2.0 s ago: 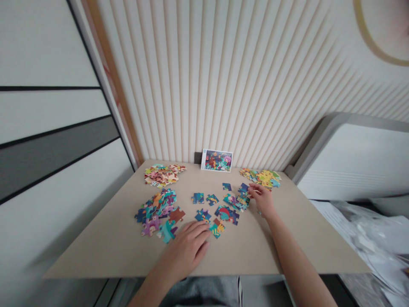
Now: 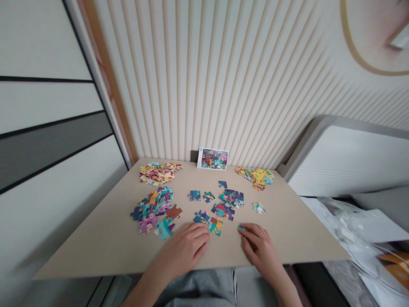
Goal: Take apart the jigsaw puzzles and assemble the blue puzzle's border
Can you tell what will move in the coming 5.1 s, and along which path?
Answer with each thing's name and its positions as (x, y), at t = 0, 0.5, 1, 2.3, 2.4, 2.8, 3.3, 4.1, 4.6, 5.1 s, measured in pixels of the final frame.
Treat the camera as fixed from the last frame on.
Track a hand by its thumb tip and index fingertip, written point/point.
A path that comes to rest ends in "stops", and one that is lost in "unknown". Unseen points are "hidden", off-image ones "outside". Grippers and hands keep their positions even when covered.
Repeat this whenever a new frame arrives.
teal and yellow puzzle piece: (242, 229) (245, 238) stops
dark blue corner puzzle piece: hidden hidden (235, 197) (254, 195) (252, 197) (248, 201) (250, 202) (256, 204) stops
blue edge puzzle piece: (202, 217) (202, 217) (202, 217) (202, 217) (202, 217) (202, 217) (212, 219) stops
yellow, teal and brown puzzle piece: (215, 226) (215, 226) (215, 226) (215, 226) (215, 226) (215, 226) (225, 228) hidden hidden (225, 228)
left hand: (207, 245)/(215, 240) (206, 247)/(212, 242) (204, 245)/(211, 239) (204, 244)/(211, 238) (203, 244)/(211, 238) (203, 244)/(212, 236) (206, 245)/(215, 229) (196, 231)/(201, 229) (179, 224)/(187, 211) (185, 206)/(192, 198)
right hand: (245, 239)/(237, 232) (246, 242)/(239, 233) (250, 230)/(245, 225) (251, 194)/(252, 186) (249, 196)/(249, 190) (240, 204)/(240, 198) (246, 194)/(246, 188) (213, 224)/(208, 216) (215, 226)/(209, 219) (226, 184)/(223, 185)

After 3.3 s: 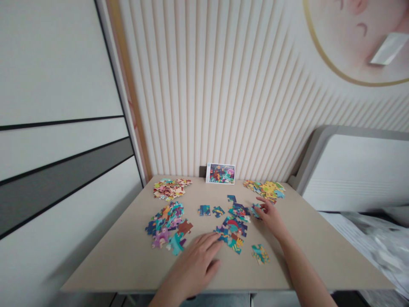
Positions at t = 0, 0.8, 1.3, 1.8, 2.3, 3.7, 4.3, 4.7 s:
pink and teal puzzle piece: hidden hidden hidden hidden hidden hidden (232, 199) (218, 211)
bunch of dark blue puzzle pieces: (240, 212) (240, 212) (240, 212) (240, 212) (236, 214) (240, 212) (240, 198) (227, 204)
left hand: (217, 262)/(226, 244) (207, 247)/(212, 245) (190, 240)/(198, 226) (196, 220)/(202, 212) (204, 217)/(203, 208) (197, 209)/(202, 205) (203, 210)/(207, 205) (216, 220)/(219, 207)
right hand: (255, 207)/(255, 201) (224, 240)/(218, 231) (226, 241)/(219, 234) (234, 197)/(231, 199) (238, 204)/(236, 206) (241, 212)/(244, 208) (241, 199)/(241, 199) (226, 208)/(226, 206)

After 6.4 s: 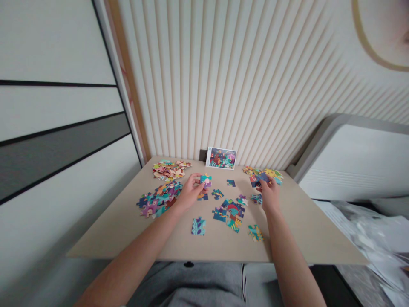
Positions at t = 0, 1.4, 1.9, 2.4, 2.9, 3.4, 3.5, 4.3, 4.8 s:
dark blue corner puzzle piece: (266, 198) (266, 198) (266, 198) (266, 198) (266, 198) (266, 198) (266, 198) (266, 198) (258, 195)
pink and teal puzzle piece: (205, 181) (215, 192) (215, 193) stops
bunch of dark blue puzzle pieces: (259, 180) (234, 198) stops
left hand: (206, 183)/(202, 177) (213, 193)/(210, 189) (213, 194)/(211, 190) (213, 194)/(211, 190) stops
right hand: (260, 179)/(264, 175) (239, 211)/(238, 205) (246, 216)/(243, 207) (246, 214)/(242, 200) (247, 202)/(246, 195) (236, 217)/(235, 207) (236, 217)/(235, 207) (269, 201)/(272, 202) (257, 204)/(263, 199)

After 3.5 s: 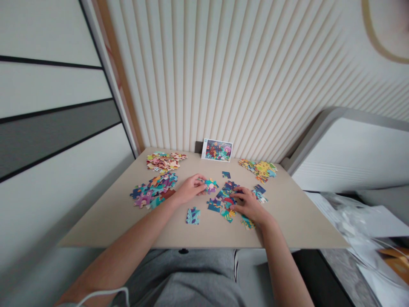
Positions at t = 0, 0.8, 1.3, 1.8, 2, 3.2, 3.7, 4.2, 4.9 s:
dark blue corner puzzle piece: (260, 189) (260, 189) (252, 187) (248, 186) (248, 186) (204, 173) (198, 172) stops
left hand: (208, 186)/(207, 182) (209, 188)/(208, 184) (209, 188)/(208, 184) (209, 189)/(208, 184) (210, 190)/(209, 186) (199, 187)/(201, 185) (199, 186)/(204, 180) (197, 187)/(202, 175) (197, 185)/(200, 176)
right hand: (230, 208)/(230, 198) (262, 193)/(265, 194) (251, 195)/(256, 191) (266, 191)/(267, 187) (255, 192)/(259, 190) (206, 173)/(201, 165) (228, 177)/(223, 175) (232, 181)/(228, 178) (230, 183)/(228, 178)

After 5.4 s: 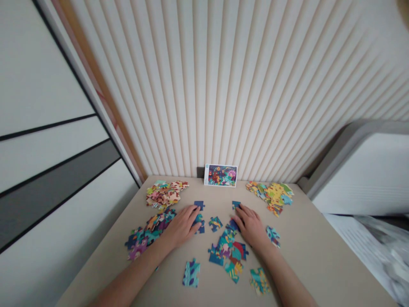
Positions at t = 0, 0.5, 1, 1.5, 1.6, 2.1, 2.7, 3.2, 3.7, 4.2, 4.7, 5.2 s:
blue and teal edge puzzle piece: (200, 224) (200, 224) (200, 224) (200, 224) (200, 224) (200, 225) (203, 230) (210, 229) (207, 226) (214, 248) stops
bunch of dark blue puzzle pieces: (231, 232) (231, 232) (231, 232) (231, 232) (231, 232) (237, 224) (245, 229) (242, 230) (242, 223) (232, 231) (235, 228) (229, 239)
left hand: (199, 224)/(202, 210) (190, 242)/(196, 232) (188, 281)/(196, 268) (189, 281)/(195, 267) (191, 264)/(196, 250) (204, 230)/(201, 221) (207, 237)/(207, 223) (216, 236)/(217, 221) (212, 236)/(212, 223) (218, 262)/(222, 245) (218, 269)/(221, 246) (218, 267)/(220, 246)
right hand: (237, 217)/(236, 209) (271, 258)/(265, 252) (258, 284)/(256, 274) (255, 262)/(253, 250) (244, 243)/(246, 232) (235, 226)/(242, 218) (243, 231)/(243, 223) (240, 235)/(242, 223) (238, 222)/(242, 213) (229, 231)/(230, 228) (231, 229)/(232, 215) (224, 250)/(222, 232)

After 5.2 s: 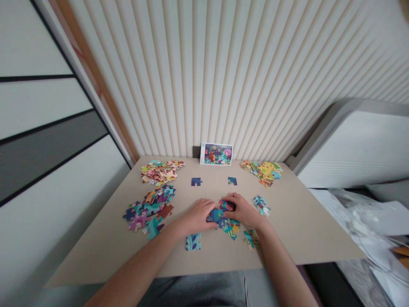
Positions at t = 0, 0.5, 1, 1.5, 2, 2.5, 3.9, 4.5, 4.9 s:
bunch of dark blue puzzle pieces: (228, 206) (229, 207) (226, 210) (226, 212) (226, 209) (217, 209) (213, 209) (215, 209) (214, 205)
yellow, teal and brown puzzle piece: (232, 229) (232, 229) (232, 229) (232, 229) (232, 229) (232, 229) (226, 227) (235, 202) hidden
red and teal puzzle piece: hidden hidden hidden hidden hidden hidden (232, 222) (241, 201) hidden
left hand: (218, 229)/(219, 212) (218, 228)/(219, 213) (217, 228)/(218, 212) (215, 228)/(216, 214) (213, 223)/(212, 211) (213, 216)/(214, 194) (212, 214)/(215, 199) (216, 217)/(221, 199) (214, 213)/(211, 187)
right hand: (223, 215)/(221, 201) (224, 212)/(224, 204) (223, 215)/(218, 206) (222, 222)/(226, 208) (224, 212)/(229, 204) (221, 208)/(218, 200) (231, 234)/(226, 219) (235, 204)/(236, 201) (219, 198)/(213, 196)

